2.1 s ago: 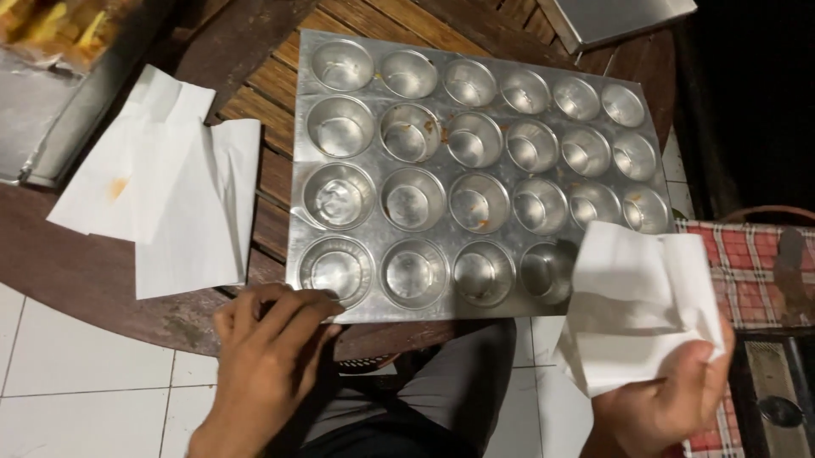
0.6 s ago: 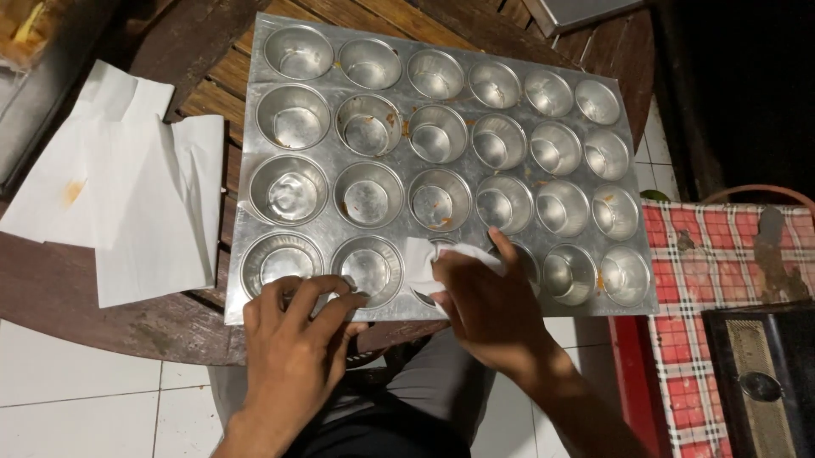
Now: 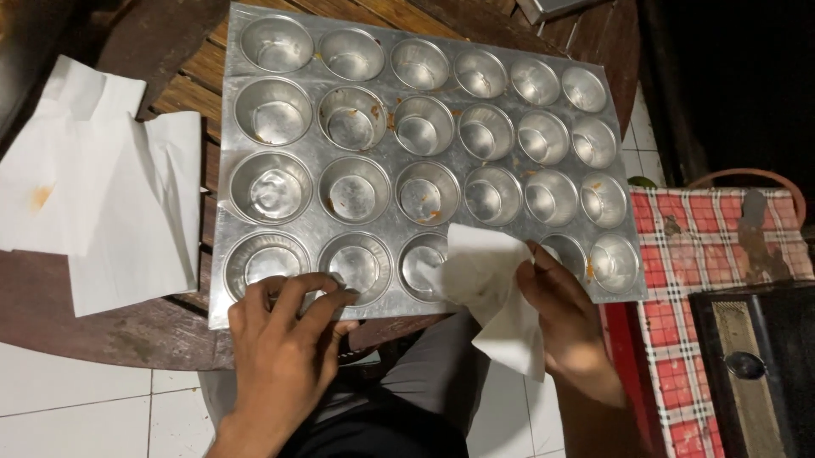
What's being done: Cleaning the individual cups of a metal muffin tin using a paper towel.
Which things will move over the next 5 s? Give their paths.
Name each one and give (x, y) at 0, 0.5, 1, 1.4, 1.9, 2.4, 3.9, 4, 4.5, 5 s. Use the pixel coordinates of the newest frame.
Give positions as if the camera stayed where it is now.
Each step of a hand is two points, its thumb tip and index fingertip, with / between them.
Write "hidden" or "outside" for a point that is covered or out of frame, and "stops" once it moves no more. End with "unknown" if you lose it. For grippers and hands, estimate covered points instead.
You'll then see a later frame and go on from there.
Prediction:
crumpled white paper towel: (494, 290) (403, 362) (481, 248) (442, 267) (450, 302) (390, 364) (424, 439) (396, 375) (382, 286) (382, 290)
right hand: (525, 275)/(511, 246) (397, 357)/(397, 351) (472, 308)/(478, 298) (410, 322)/(429, 292) (496, 301)/(475, 267) (403, 370)/(399, 371) (403, 392)/(391, 346) (394, 372)/(373, 357) (426, 327)/(420, 291) (372, 358)/(388, 304)

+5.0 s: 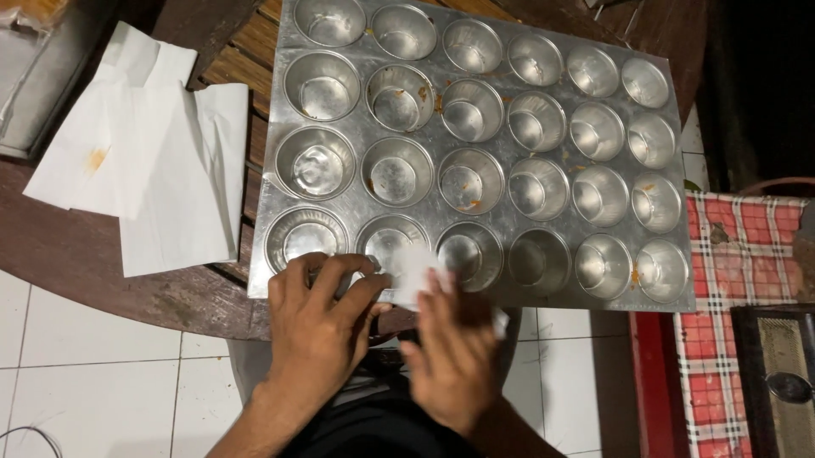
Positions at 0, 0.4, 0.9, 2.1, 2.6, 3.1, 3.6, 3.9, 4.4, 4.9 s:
crumpled white paper towel: (418, 276) (439, 234) (480, 271) (459, 295) (447, 282) (451, 268) (516, 261) (530, 236) (506, 219) (495, 218)
right hand: (403, 344)/(423, 291) (394, 327)/(442, 237) (419, 353)/(491, 266) (427, 345)/(455, 277) (412, 334)/(446, 263) (403, 329)/(456, 261) (405, 350)/(451, 262) (424, 327)/(466, 249) (436, 334)/(462, 287) (453, 328)/(466, 274)

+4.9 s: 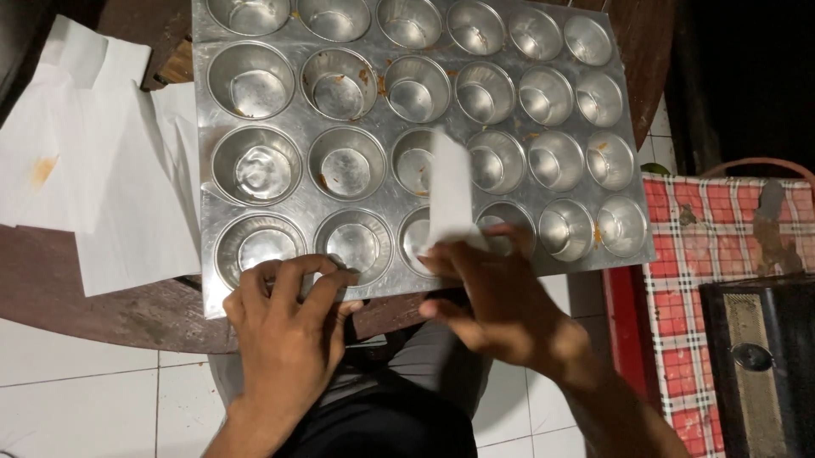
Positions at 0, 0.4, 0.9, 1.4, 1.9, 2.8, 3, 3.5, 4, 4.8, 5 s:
crumpled white paper towel: (451, 201) (434, 200) (424, 207) (396, 346) (413, 337) (438, 339) (434, 359) (452, 348) (526, 235) (490, 236) (509, 227)
left hand: (354, 298)/(349, 275) (349, 297)/(349, 274) (342, 302)/(347, 276) (399, 396)/(395, 285) (410, 343)/(376, 343) (388, 347)/(358, 318) (421, 354)/(399, 319) (431, 353)/(421, 333) (397, 354)/(387, 325) (348, 302)/(356, 287) (345, 300)/(351, 292)
right hand: (422, 317)/(430, 261) (423, 316)/(426, 252) (437, 303)/(425, 270) (453, 314)/(478, 284) (433, 340)/(458, 285) (511, 338)/(489, 268) (445, 360)/(441, 320) (460, 328)/(457, 314) (473, 240)/(466, 232) (413, 306)/(417, 253) (415, 304)/(430, 234)

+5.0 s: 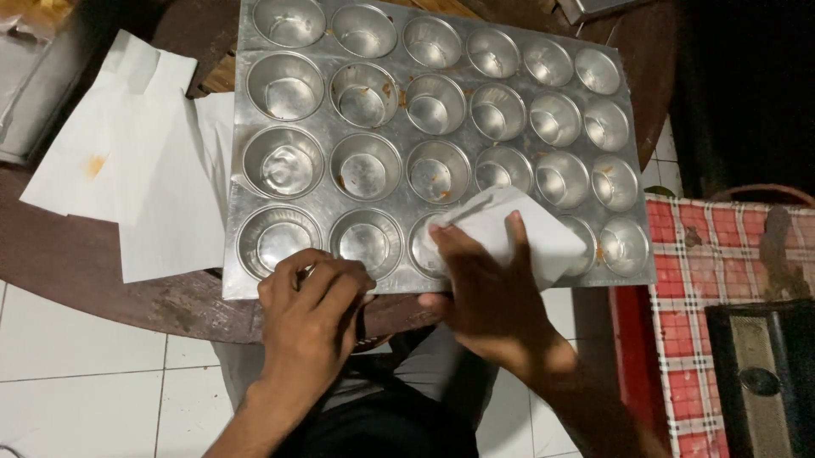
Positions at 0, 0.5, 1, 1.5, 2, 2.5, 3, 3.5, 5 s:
metal muffin tin: (453, 140) (453, 142) (455, 139) (456, 141) (472, 142) stops
crumpled white paper towel: (516, 235) (480, 259) (500, 239) (497, 245) (528, 334) (468, 293) (437, 282) (450, 286) (455, 321)
left hand: (357, 293)/(364, 285) (352, 297)/(370, 289) (349, 297)/(370, 288) (351, 293)/(367, 287) (482, 358)/(456, 274) (432, 291)/(415, 267) (421, 336)/(367, 244) (411, 333)/(413, 281) (436, 316)/(441, 305)
right hand: (422, 304)/(441, 238) (410, 320)/(433, 262) (427, 309)/(442, 272) (458, 311)/(442, 279) (577, 323)/(574, 297) (533, 318)/(537, 243) (492, 335)/(499, 297) (515, 314)/(520, 293) (483, 308)/(477, 273)

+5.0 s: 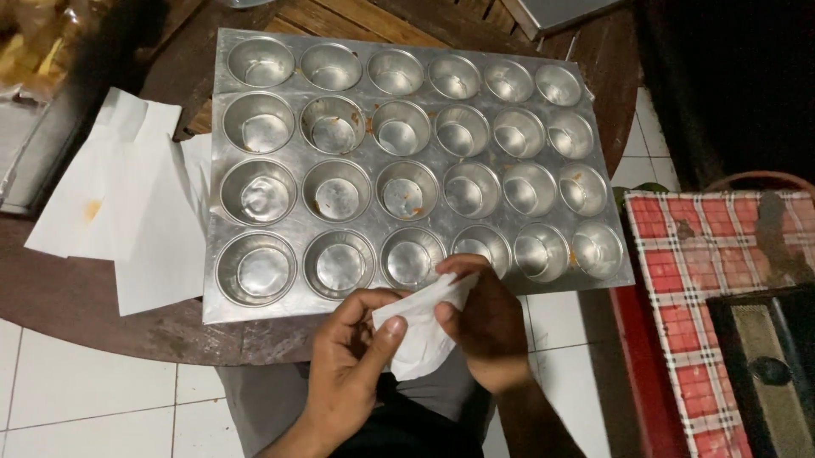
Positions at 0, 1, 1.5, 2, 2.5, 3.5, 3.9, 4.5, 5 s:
crumpled white paper towel: (420, 324) (461, 235) (503, 219) (511, 259) (463, 295) (473, 262) (495, 412) (553, 259) (490, 245)
left hand: (399, 321)/(406, 311) (429, 300)/(426, 289) (425, 301)/(430, 282) (428, 304)/(432, 284) (427, 299)/(424, 285) (428, 300)/(426, 290) (434, 299)/(427, 289) (433, 296)/(428, 287) (423, 304)/(430, 288)
right hand: (444, 310)/(443, 278) (449, 272)/(442, 229) (482, 249)/(486, 211) (495, 301)/(497, 257) (455, 333)/(454, 294) (494, 266)/(492, 264) (513, 370)/(502, 355) (578, 272)/(564, 250) (461, 303)/(478, 263)

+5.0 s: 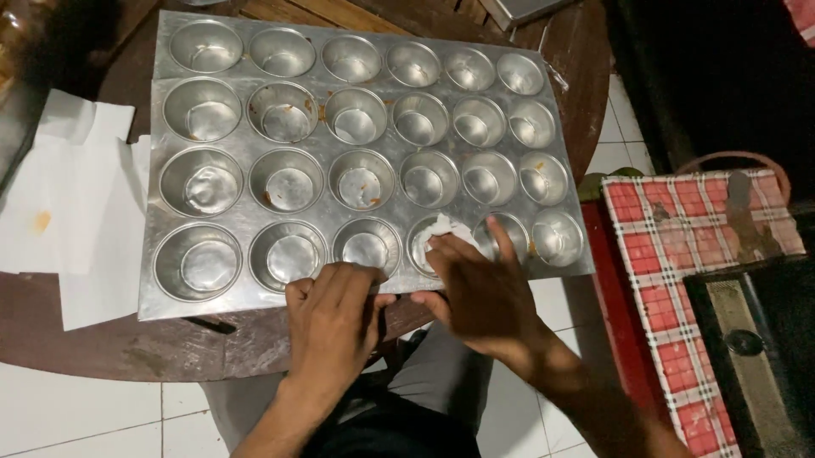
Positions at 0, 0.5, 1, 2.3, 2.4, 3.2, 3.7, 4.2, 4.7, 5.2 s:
crumpled white paper towel: (446, 238) (439, 249) (454, 241) (445, 244) (455, 232) (450, 234) (445, 236) (451, 245) (458, 234) (435, 250)
right hand: (417, 298)/(433, 256) (414, 319)/(430, 259) (425, 330)/(441, 253) (435, 321)/(438, 270) (427, 303)/(444, 253) (428, 291)/(442, 258) (404, 297)/(416, 256) (415, 318)/(430, 258) (418, 300)/(433, 238) (413, 305)/(422, 242)

